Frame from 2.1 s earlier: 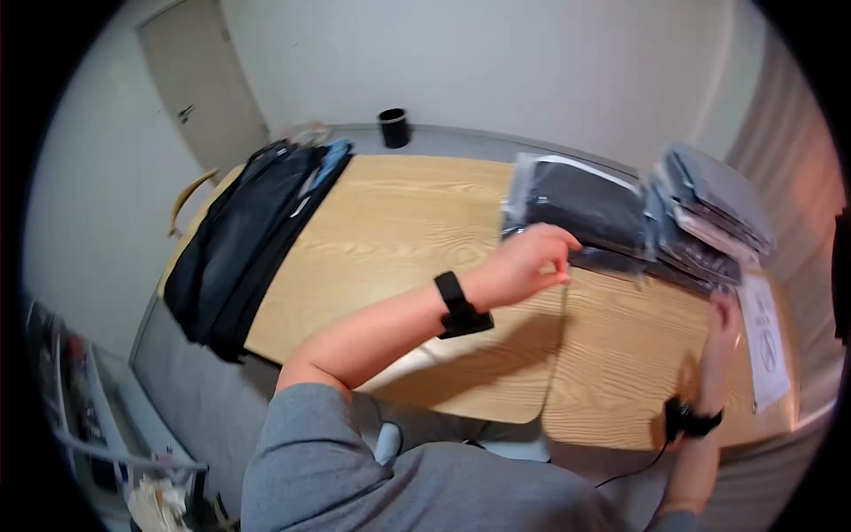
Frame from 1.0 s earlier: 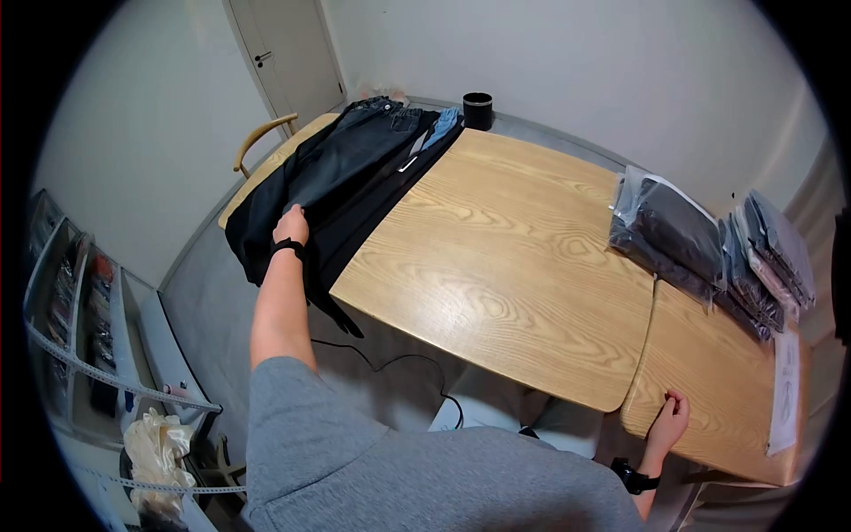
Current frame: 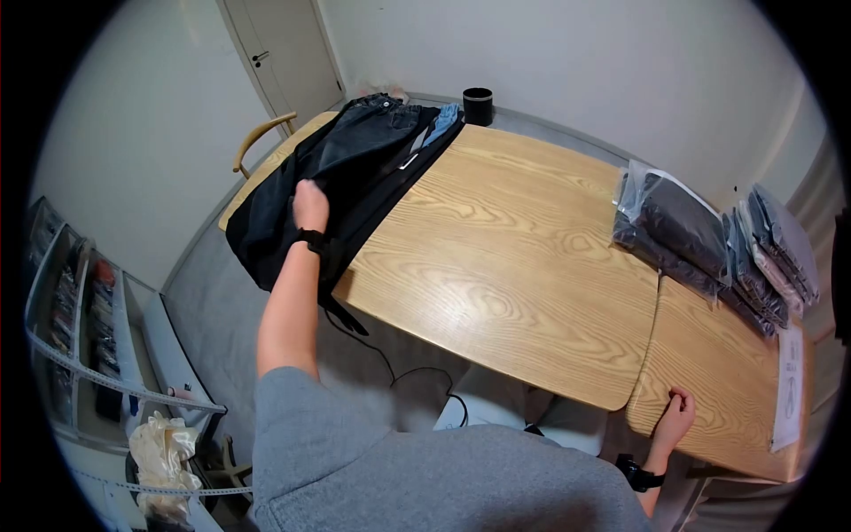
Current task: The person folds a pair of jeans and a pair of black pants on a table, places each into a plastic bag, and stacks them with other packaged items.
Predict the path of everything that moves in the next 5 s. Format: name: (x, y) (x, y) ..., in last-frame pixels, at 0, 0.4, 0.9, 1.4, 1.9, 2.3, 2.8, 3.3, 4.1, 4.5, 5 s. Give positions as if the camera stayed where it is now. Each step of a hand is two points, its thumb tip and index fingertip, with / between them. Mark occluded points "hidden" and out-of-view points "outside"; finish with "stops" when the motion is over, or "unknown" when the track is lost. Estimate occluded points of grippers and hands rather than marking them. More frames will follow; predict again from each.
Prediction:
dark gray jeans: (330, 166) (421, 229) (481, 299) (487, 297) (402, 273) (240, 354) (317, 369) (317, 320) (286, 411) (335, 387) (339, 359)
left hand: (310, 177)/(311, 184) (524, 263)/(522, 268) (433, 197)/(426, 185) (454, 205)/(437, 199) (316, 202)/(318, 173) (77, 417)/(75, 372) (214, 310)/(217, 299) (226, 302)/(228, 288) (184, 385)/(197, 361) (275, 355)/(312, 320) (303, 308)/(305, 276)
right hand: (678, 392)/(675, 389) (594, 344)/(574, 345) (551, 367)/(545, 349) (550, 369)/(547, 351) (496, 346)/(490, 318) (368, 353)/(364, 295) (369, 299)/(361, 289) (356, 277)/(346, 267) (347, 366)/(341, 367) (308, 362)/(305, 347) (322, 343)/(311, 325)

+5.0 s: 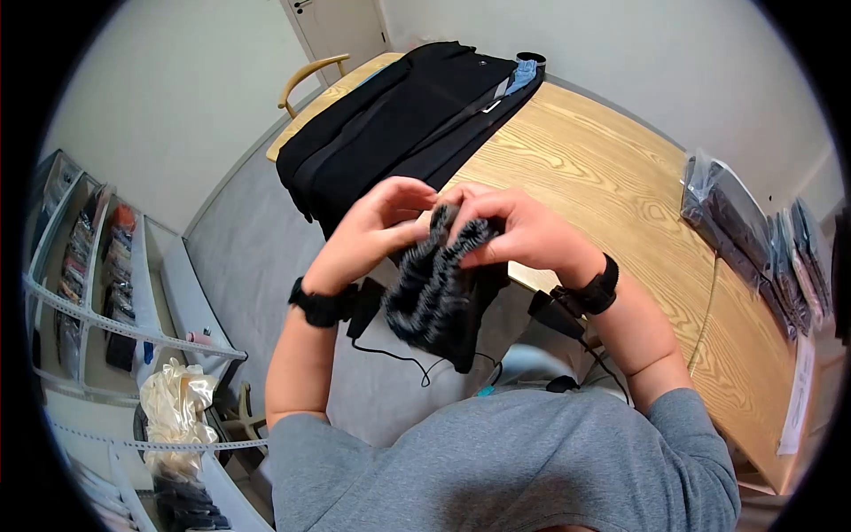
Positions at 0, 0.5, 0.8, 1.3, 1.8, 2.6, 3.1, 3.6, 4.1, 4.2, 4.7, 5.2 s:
dark gray jeans: (443, 293) (456, 306) (445, 295) (353, 275) (329, 386) (635, 290) (655, 309) (674, 335) (683, 330) (690, 329) (682, 332) (679, 328)
left hand: (431, 225)/(431, 190) (433, 276)/(421, 231) (411, 262)/(408, 226) (175, 290)/(132, 258) (86, 356)/(65, 353) (215, 166)/(195, 149) (559, 174)/(547, 168) (530, 194)/(510, 187) (532, 200)/(516, 166) (555, 189)/(551, 154) (620, 214)/(618, 209) (614, 205)/(609, 200)
right hand: (462, 265)/(453, 242) (437, 268)/(442, 245) (481, 295)/(480, 228) (463, 312)/(469, 260) (465, 340)/(444, 311) (755, 349)/(746, 338) (780, 333)/(782, 330) (750, 397)/(746, 403) (761, 387)/(764, 386) (762, 383)/(764, 382) (771, 375)/(768, 370) (767, 371)/(763, 372)

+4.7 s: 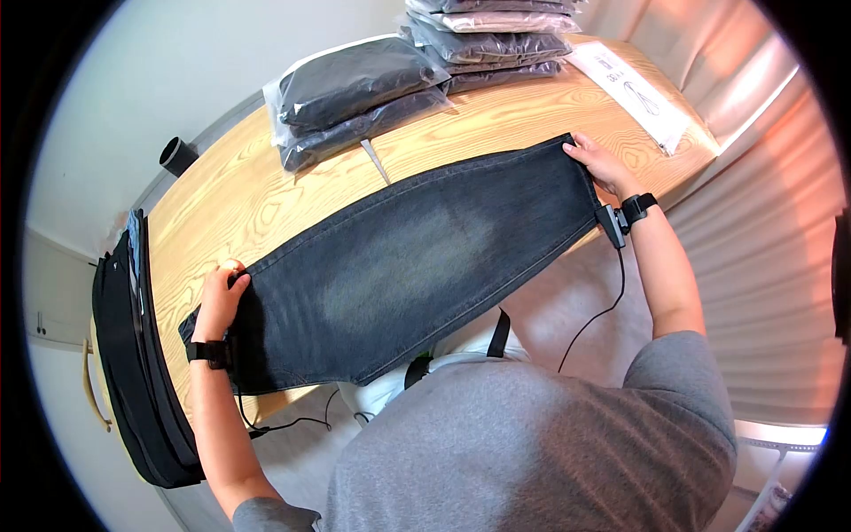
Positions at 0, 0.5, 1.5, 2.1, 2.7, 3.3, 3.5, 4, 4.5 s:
dark gray jeans: (396, 269) (395, 263) (406, 258) (406, 254) (400, 262) (401, 267) (383, 258) (361, 277) (384, 267)
left hand: (242, 273)/(238, 271) (238, 265)/(233, 268) (238, 264)/(235, 262) (234, 265)/(231, 265) (377, 383)/(363, 330) (366, 357)/(368, 332) (271, 339)/(260, 312) (250, 354)/(225, 323) (248, 354)/(225, 323)
right hand: (564, 141)/(556, 137) (556, 140)/(555, 142) (580, 176)/(596, 186) (584, 176)/(591, 184) (575, 176)/(572, 178) (578, 172)/(578, 184) (579, 174)/(581, 185) (576, 175)/(579, 177) (565, 181)/(583, 194)

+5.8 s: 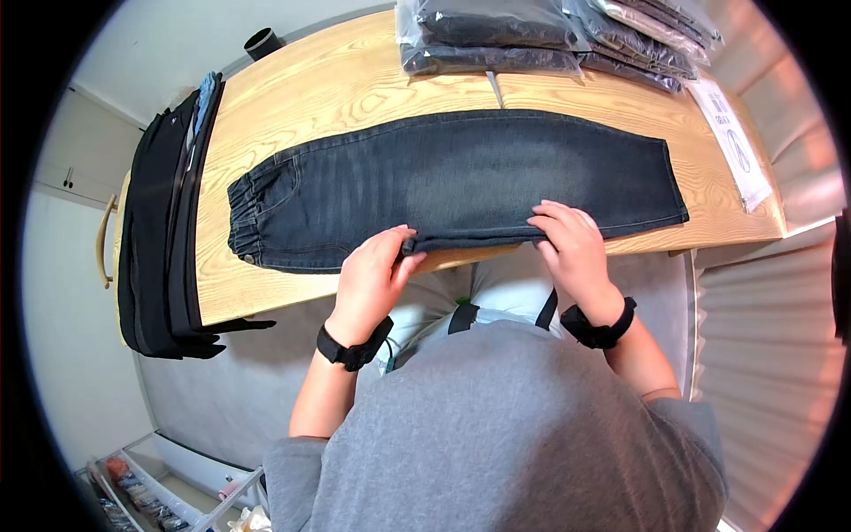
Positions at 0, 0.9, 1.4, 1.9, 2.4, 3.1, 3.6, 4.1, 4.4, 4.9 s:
dark gray jeans: (452, 184) (463, 174) (479, 172) (504, 167) (489, 166) (462, 168) (437, 166) (383, 168) (392, 164) (378, 175)
left hand: (414, 254)/(409, 231) (431, 239)/(434, 216) (431, 240)/(436, 218) (437, 244)/(442, 215) unknown
right hand: (542, 238)/(537, 217) (529, 189)/(547, 188) (667, 198)/(683, 198) (679, 188)/(676, 181) (692, 191)/(686, 181) (533, 211)/(516, 170) (508, 114)/(500, 77) (361, 278)/(333, 229) (323, 245)/(322, 214) (370, 118)/(373, 112)

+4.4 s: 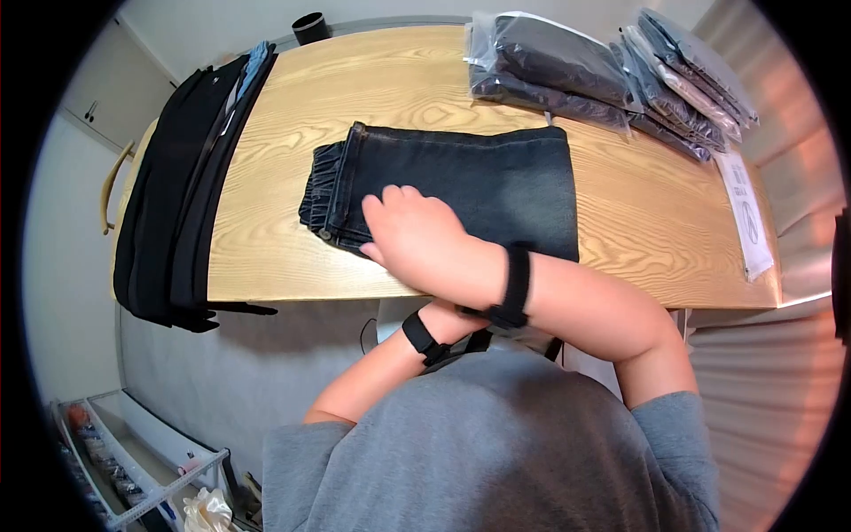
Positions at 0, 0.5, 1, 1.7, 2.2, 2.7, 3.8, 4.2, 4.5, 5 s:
dark gray jeans: (459, 184) (444, 190) (520, 197) (528, 202) (495, 195) (485, 200) (476, 201) (522, 179) (571, 213) (557, 203)
left hand: (507, 309)/(513, 276) (516, 291)/(526, 261) (518, 290)/(538, 244) (518, 289)/(538, 244) (518, 290)/(537, 245) (518, 290)/(534, 246) (313, 184)/(320, 189) (474, 50)/(475, 47) (637, 172)/(629, 159) (567, 256)/(583, 231)
right hand: (373, 248)/(379, 217) (462, 136)/(460, 130) (711, 239)/(704, 230) (712, 241)/(703, 229) (582, 222)/(582, 179) (530, 238)/(529, 193) (511, 242)/(522, 197) (517, 239)/(527, 198) (528, 231)/(532, 207) (611, 270)/(609, 266)

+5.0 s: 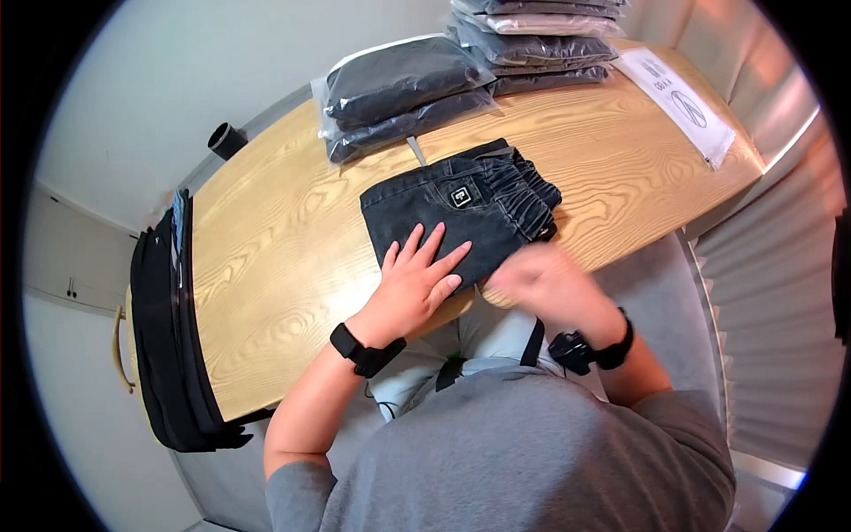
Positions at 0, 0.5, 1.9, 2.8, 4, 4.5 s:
dark gray jeans: (459, 215) (458, 213) (445, 220) (445, 220) (462, 218) (482, 215)
clear plastic bag: (677, 104) (677, 104) (683, 98) (700, 126) (265, 269) (303, 281)
right hand: (498, 274)/(500, 268) (522, 185)/(532, 158) (711, 154)/(712, 146) (694, 141)/(688, 145) (530, 190)/(535, 186) (543, 181)/(541, 181)

